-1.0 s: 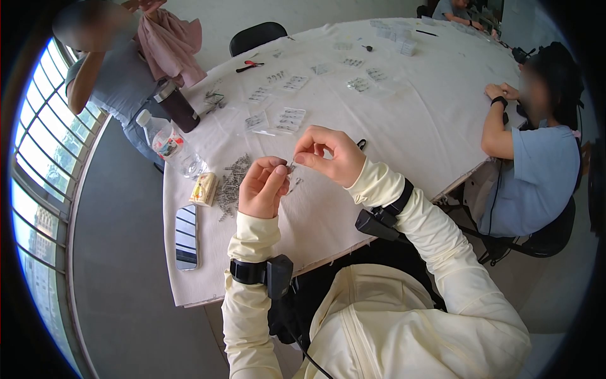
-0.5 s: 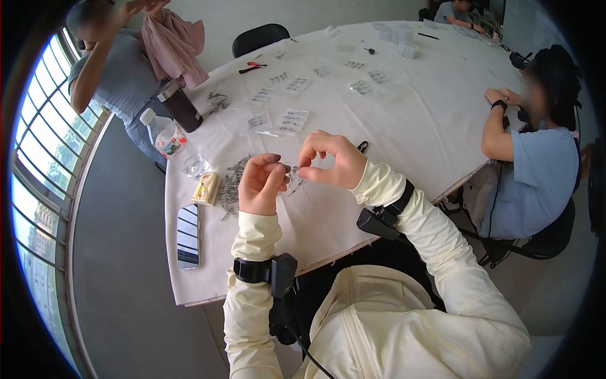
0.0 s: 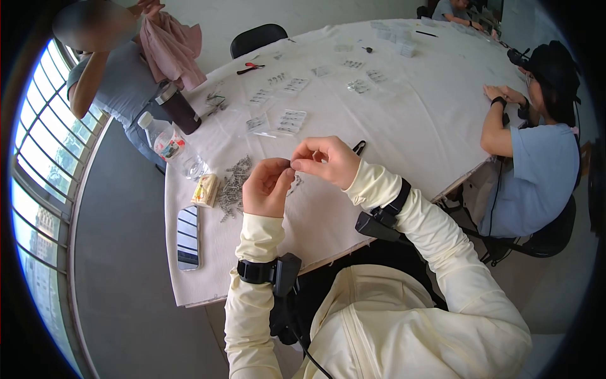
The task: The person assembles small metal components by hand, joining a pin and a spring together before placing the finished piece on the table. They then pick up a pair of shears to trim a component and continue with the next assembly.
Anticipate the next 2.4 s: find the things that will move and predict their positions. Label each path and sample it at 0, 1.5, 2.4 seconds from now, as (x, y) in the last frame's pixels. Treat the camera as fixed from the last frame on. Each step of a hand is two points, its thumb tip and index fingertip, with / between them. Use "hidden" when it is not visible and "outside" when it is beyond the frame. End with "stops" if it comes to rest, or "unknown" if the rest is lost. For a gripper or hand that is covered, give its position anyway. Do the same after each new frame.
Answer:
small metal pin and spring assembly: (290, 166) (287, 168) (280, 176)
left hand: (289, 171)/(287, 165) (284, 172)/(286, 170) (273, 167)/(276, 165)
right hand: (297, 166)/(296, 165) (293, 169)/(291, 169) (297, 173)/(289, 180)

